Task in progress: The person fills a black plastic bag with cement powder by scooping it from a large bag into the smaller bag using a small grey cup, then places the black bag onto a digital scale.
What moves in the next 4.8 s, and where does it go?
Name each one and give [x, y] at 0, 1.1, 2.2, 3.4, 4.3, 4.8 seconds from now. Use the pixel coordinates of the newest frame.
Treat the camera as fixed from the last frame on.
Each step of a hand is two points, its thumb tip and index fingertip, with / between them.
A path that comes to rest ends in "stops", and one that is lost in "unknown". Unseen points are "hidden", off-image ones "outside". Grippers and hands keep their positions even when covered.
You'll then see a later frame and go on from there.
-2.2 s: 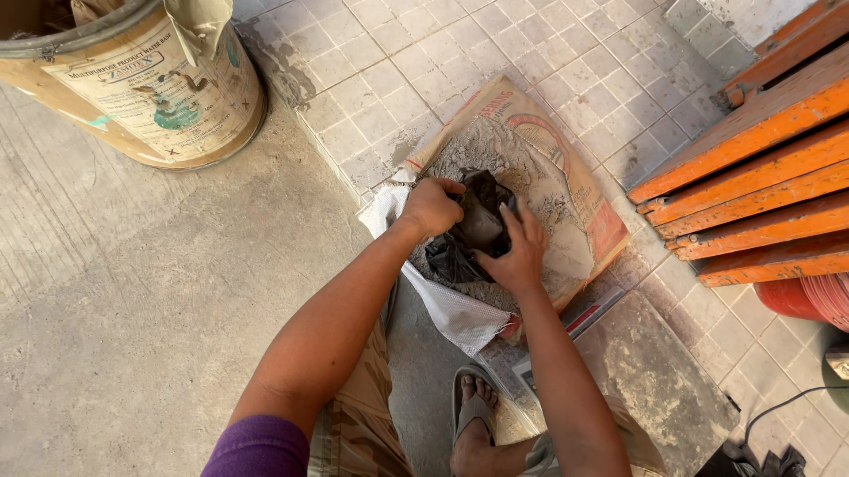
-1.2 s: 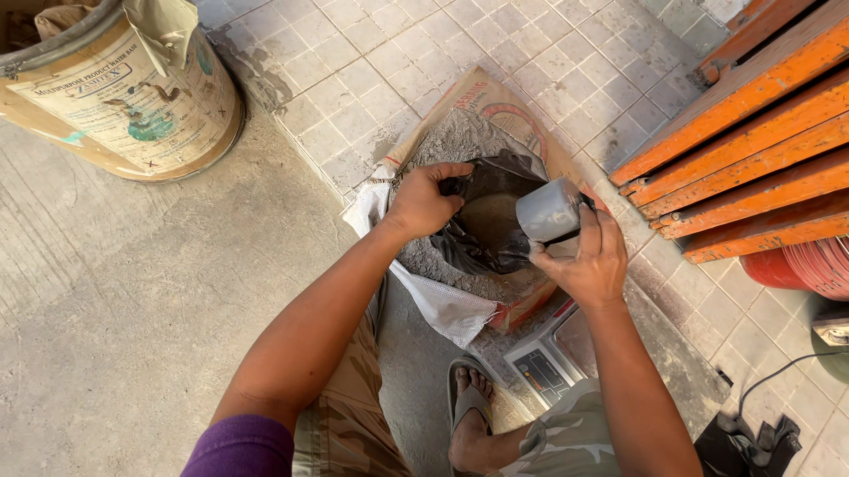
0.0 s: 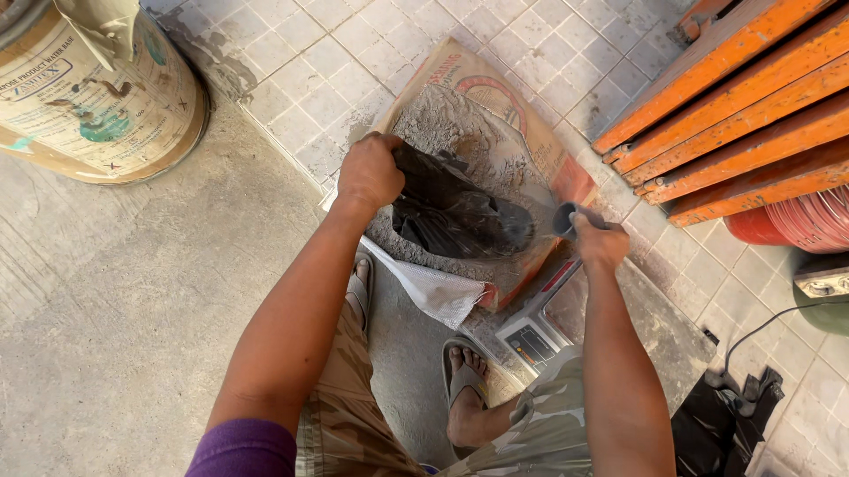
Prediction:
small grey cup: [572, 220] [485, 174] [491, 166] [493, 198] [477, 116] [479, 160]
left hand: [386, 166]/[402, 151] [408, 210]/[441, 196] [445, 162]/[454, 136] [435, 183]/[447, 151] [445, 213]/[445, 197] [429, 201]/[429, 182]
right hand: [576, 217]/[597, 225] [477, 159]/[506, 169] [522, 156]/[505, 176] [490, 217]/[503, 182] [471, 137]/[490, 102] [463, 175]/[488, 148]

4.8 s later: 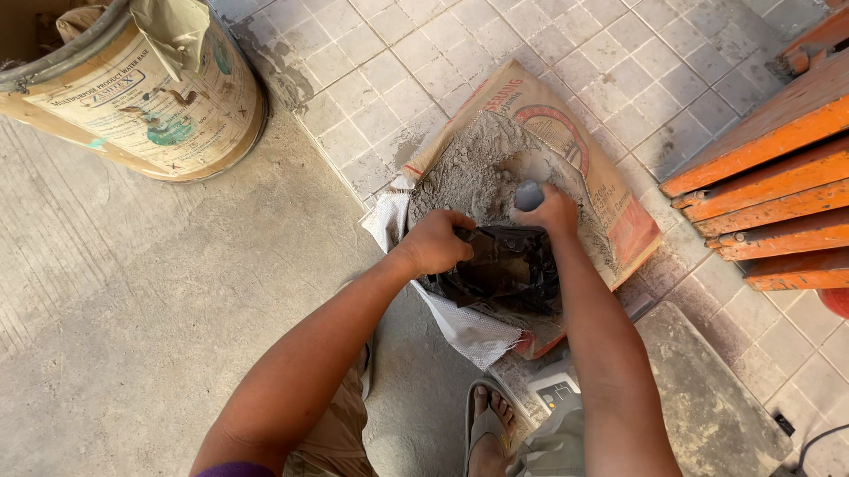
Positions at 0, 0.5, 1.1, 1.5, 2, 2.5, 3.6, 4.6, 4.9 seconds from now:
black plastic bag: [499, 269] [510, 268] [479, 270] [474, 265] [499, 265] [494, 279] [489, 265] stops
small grey cup: [529, 197] [548, 193] [517, 241] [494, 239] [598, 222] [553, 208] [557, 211] [597, 254] [582, 238]
left hand: [470, 250]/[473, 227] [485, 242]/[491, 206] [489, 219]/[489, 179] [480, 230]/[484, 186] [472, 247]/[478, 218] [473, 285]/[479, 276] [480, 205]/[480, 186] [464, 246]/[474, 223] [463, 258]/[475, 239]
right hand: [510, 213]/[540, 185] [567, 189]/[571, 189] [519, 238]/[540, 236] [489, 255]/[484, 250] [574, 226]/[623, 217] [534, 205]/[585, 215] [579, 207]/[580, 211] [577, 257]/[615, 257] [561, 236]/[605, 247]

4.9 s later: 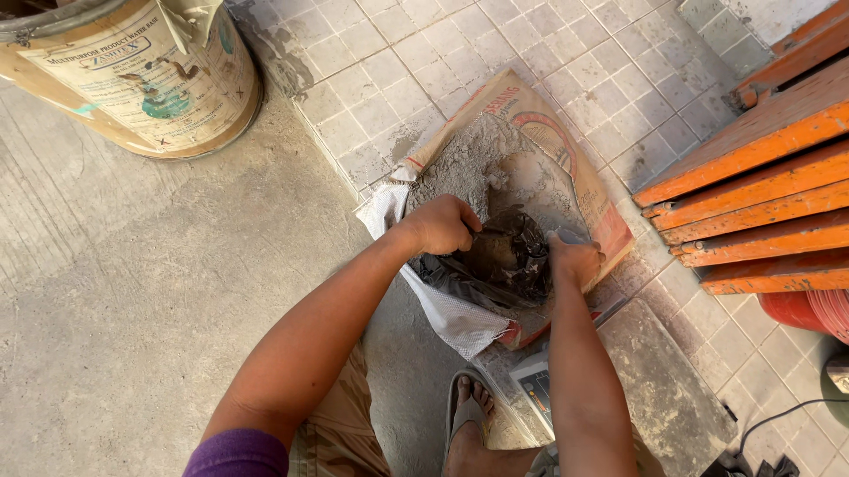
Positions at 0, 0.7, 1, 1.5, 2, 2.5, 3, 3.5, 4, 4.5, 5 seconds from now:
black plastic bag: [496, 258] [486, 256] [493, 256] [465, 262] [468, 260] [484, 261] [502, 256] [513, 268] [525, 261] [541, 263] [578, 297]
small grey cup: [568, 240] [506, 202] [524, 189] [507, 230] [524, 223] [558, 249] [619, 264] hidden hidden hidden hidden
left hand: [470, 246]/[480, 229] [471, 250]/[481, 236] [471, 232]/[483, 214] [469, 208]/[475, 186] [469, 211]/[477, 188] [470, 221]/[480, 198] [480, 218]/[486, 195] [457, 246]/[448, 231] [491, 163]/[488, 179] [519, 163]/[523, 171] [590, 198]/[586, 184]
right hand: [549, 237]/[588, 249] [504, 191]/[516, 203] [540, 185]/[539, 191] [496, 244]/[534, 217] [515, 246]/[543, 223] [537, 232]/[551, 238] [617, 264]/[618, 260] [592, 252]/[590, 244] [640, 236]/[639, 246] [632, 264]/[645, 266] [673, 302]/[689, 304]

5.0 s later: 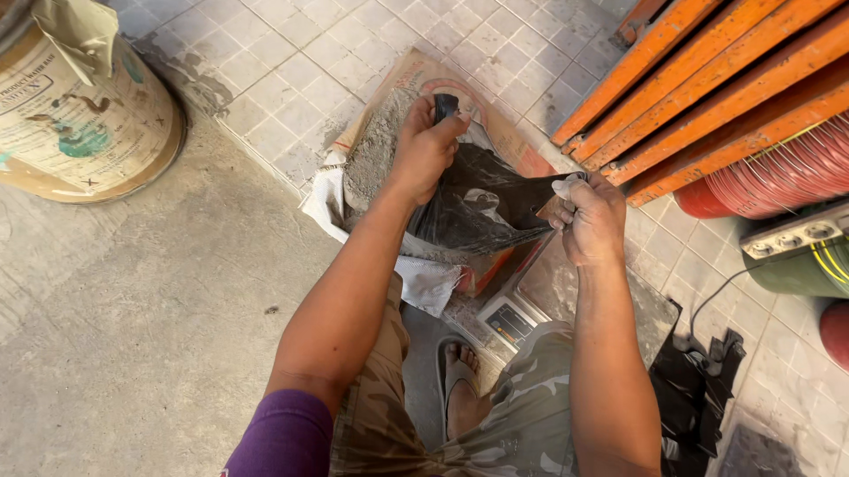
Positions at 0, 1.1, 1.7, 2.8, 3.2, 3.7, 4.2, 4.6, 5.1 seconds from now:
black plastic bag: [483, 203] [692, 318] [666, 311] [668, 304] [668, 304] [669, 304] [679, 284] [533, 235] [446, 190]
left hand: [465, 113]/[463, 105] [711, 261]/[713, 246] [680, 270]/[672, 257] [680, 275]/[667, 270] [684, 275]/[670, 272] [696, 257]/[678, 260] [702, 223]/[680, 184] [524, 155]/[518, 156] [409, 136]/[402, 145]
right hand: [556, 185]/[568, 184] [797, 325]/[816, 340] [738, 315]/[747, 329] [716, 311]/[746, 320] [720, 308]/[732, 318] [751, 306]/[754, 317] [825, 300]/[840, 305] [652, 208]/[654, 196] [521, 169]/[525, 161]

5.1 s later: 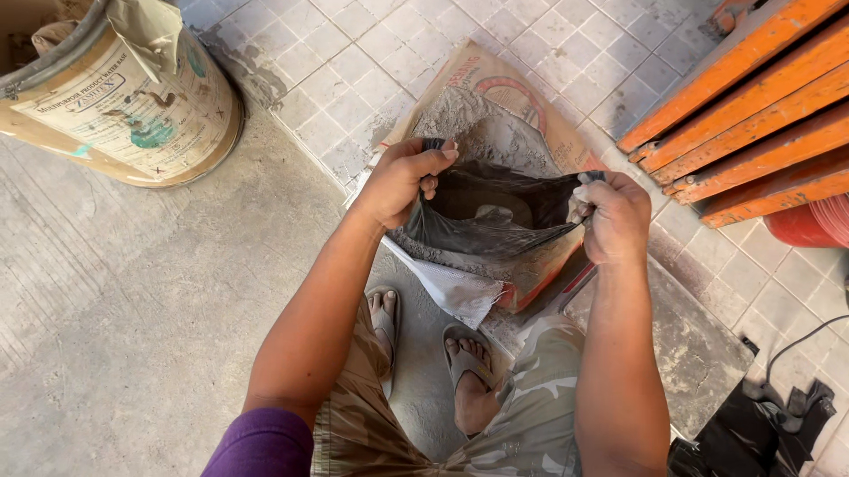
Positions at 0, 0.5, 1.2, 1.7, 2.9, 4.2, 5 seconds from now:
black plastic bag: [492, 211] [485, 225] [481, 229] [467, 221] [461, 228] [443, 240] [449, 229]
small grey cup: [533, 201] [533, 201] [533, 201] [525, 161] [521, 150] [491, 195] [510, 188]
left hand: [457, 154]/[448, 162] [446, 178]/[444, 177] [456, 205]/[453, 186] [457, 200]/[458, 183] [453, 151]/[466, 153] [458, 146]/[475, 152] [457, 150]/[468, 160]
right hand: [580, 192]/[585, 183] [556, 197]/[550, 210] [526, 196]/[546, 185] [504, 165]/[539, 156] [530, 147]/[538, 138] [492, 189]/[507, 177] [447, 257]/[475, 232]

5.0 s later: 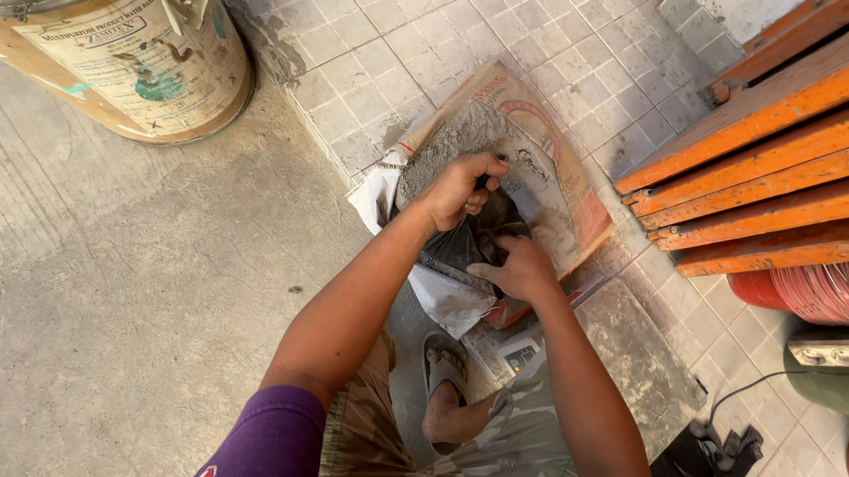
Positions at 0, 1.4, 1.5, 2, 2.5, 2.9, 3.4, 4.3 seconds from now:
black plastic bag: [475, 238] [742, 392] [758, 407] [734, 431] [727, 414] stops
left hand: [503, 165]/[509, 176] [791, 321]/[780, 322] [808, 347]/[794, 346] [803, 397]/[784, 378] [755, 389]/[742, 380] [759, 387]/[747, 380] [762, 388]/[740, 375] [764, 390]/[736, 374]
right hand: [465, 265]/[492, 244] outside outside [802, 453]/[799, 458] [766, 437]/outside [767, 436]/[797, 476] [767, 435]/[793, 469] [777, 433]/[821, 467]

